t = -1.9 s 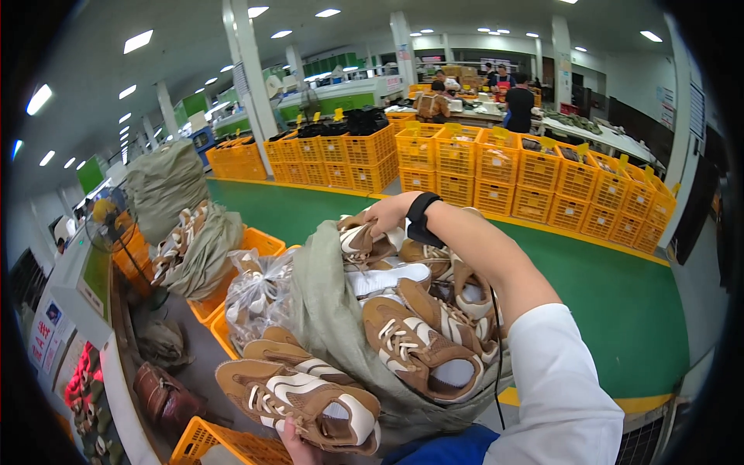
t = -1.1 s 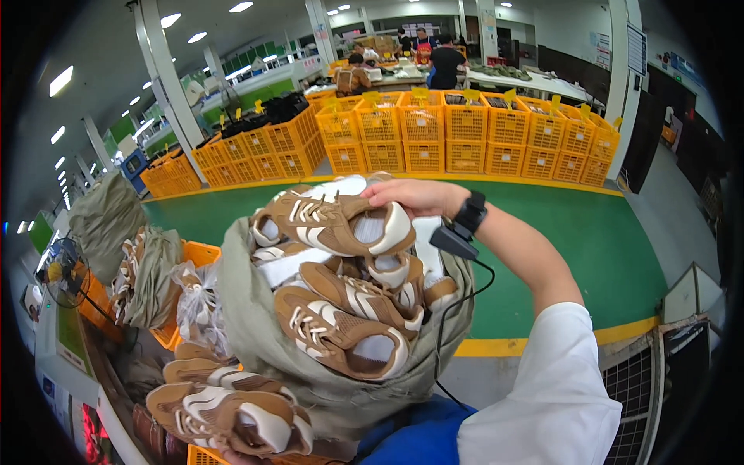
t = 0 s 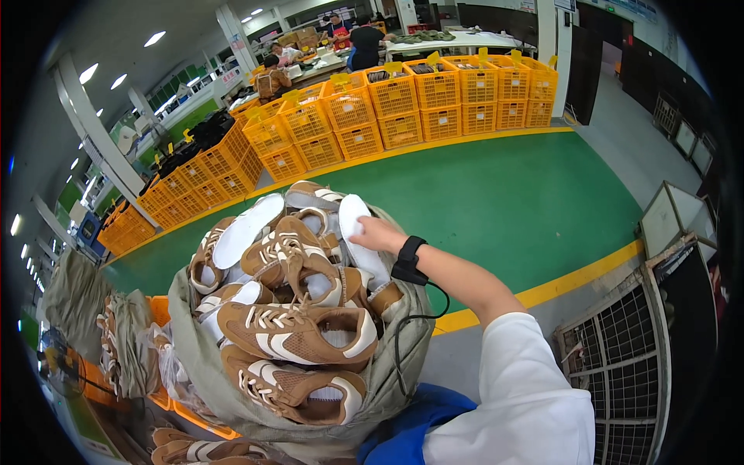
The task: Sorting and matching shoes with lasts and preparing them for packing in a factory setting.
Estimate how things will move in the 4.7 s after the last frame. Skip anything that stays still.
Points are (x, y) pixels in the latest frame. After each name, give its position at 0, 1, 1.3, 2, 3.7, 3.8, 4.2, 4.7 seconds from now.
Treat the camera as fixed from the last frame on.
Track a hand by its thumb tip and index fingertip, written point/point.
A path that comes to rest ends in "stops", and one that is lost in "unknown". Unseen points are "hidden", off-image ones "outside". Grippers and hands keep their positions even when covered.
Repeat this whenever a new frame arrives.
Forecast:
brown shoe upper with white sole: (362, 238) (355, 241) (355, 235) (162, 459) hidden hidden hidden hidden
right hand: (349, 238)/(361, 224) (356, 241)/(365, 229) (349, 232)/(355, 220) (87, 422)/(70, 356) unknown

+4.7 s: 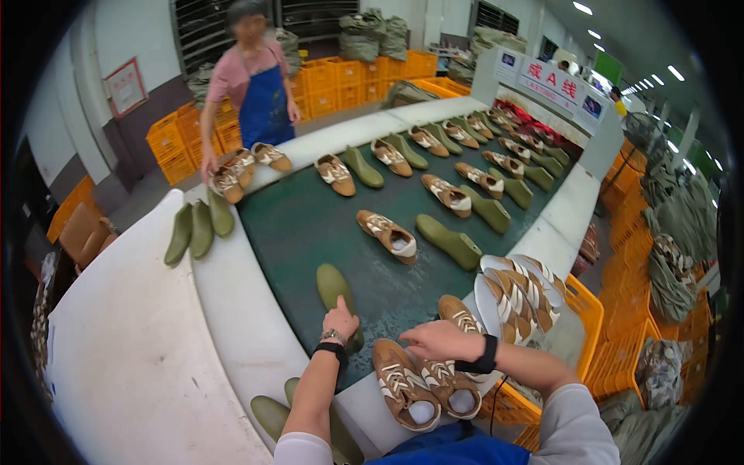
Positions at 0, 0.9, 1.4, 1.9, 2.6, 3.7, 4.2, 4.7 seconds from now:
green shoe last: (338, 302) (368, 277) stops
green shoe last: (323, 421) (323, 421) (323, 421) (323, 421) (320, 401) (321, 333) stops
brown shoe upper with white stripes: (462, 320) (462, 330) (334, 273) (314, 260) (319, 251) stops
brown shoe upper with white stripes: (405, 384) (405, 384) (405, 384) (405, 384) (405, 384) (403, 387) (315, 355) (278, 309)
left hand: (353, 318)/(337, 297) (368, 313)/(354, 286) (292, 439)/(273, 412) (307, 450)/(279, 437) (301, 450)/(277, 437) (405, 434)/(401, 420) (334, 405)/(319, 398) (290, 351)/(281, 343)
right hand: (410, 350)/(403, 340) (488, 371)/(487, 362) (356, 298)/(349, 291) (339, 297)/(323, 287) (329, 423)/(316, 411) (462, 413)/(455, 403) (456, 422)/(454, 412) (456, 421)/(452, 411)

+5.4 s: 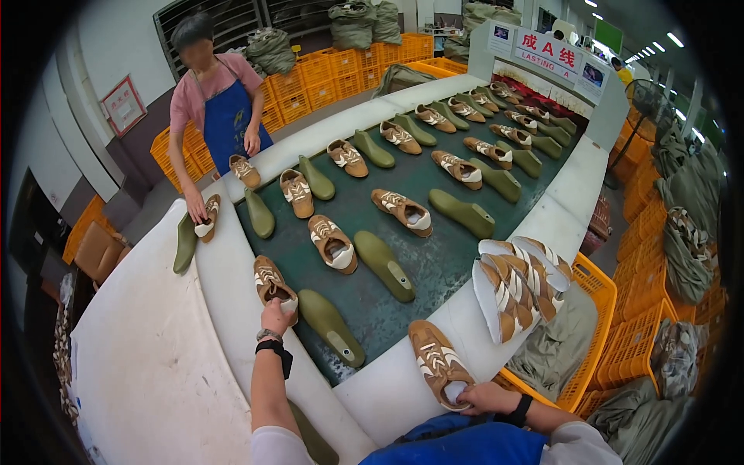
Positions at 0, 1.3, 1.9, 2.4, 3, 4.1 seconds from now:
stack of brown and white shoe uppers: (514, 292) (514, 292) (483, 316) (467, 344) (458, 344) (459, 345)
brown shoe upper with white stripes: (276, 289) (309, 289) stops
brown shoe upper with white stripes: (442, 365) (470, 368) stops
brown shoe upper with white sole: hidden (527, 292) (527, 324) (529, 356) (540, 371) (523, 289)
brown shoe upper with white sole: hidden (524, 280) (515, 286) (498, 287) (486, 292) (489, 304)
left hand: (292, 313)/(281, 303) (488, 349)/(502, 315) (491, 350)/(502, 308) (481, 377)/(489, 334) (464, 289)/(467, 266) (465, 382)/(463, 347)
right hand: (463, 414)/(459, 403) (536, 257)/(534, 251) (523, 310)/(526, 298) (536, 336)/(531, 322) (544, 378)/(536, 378) (502, 326)/(496, 308)

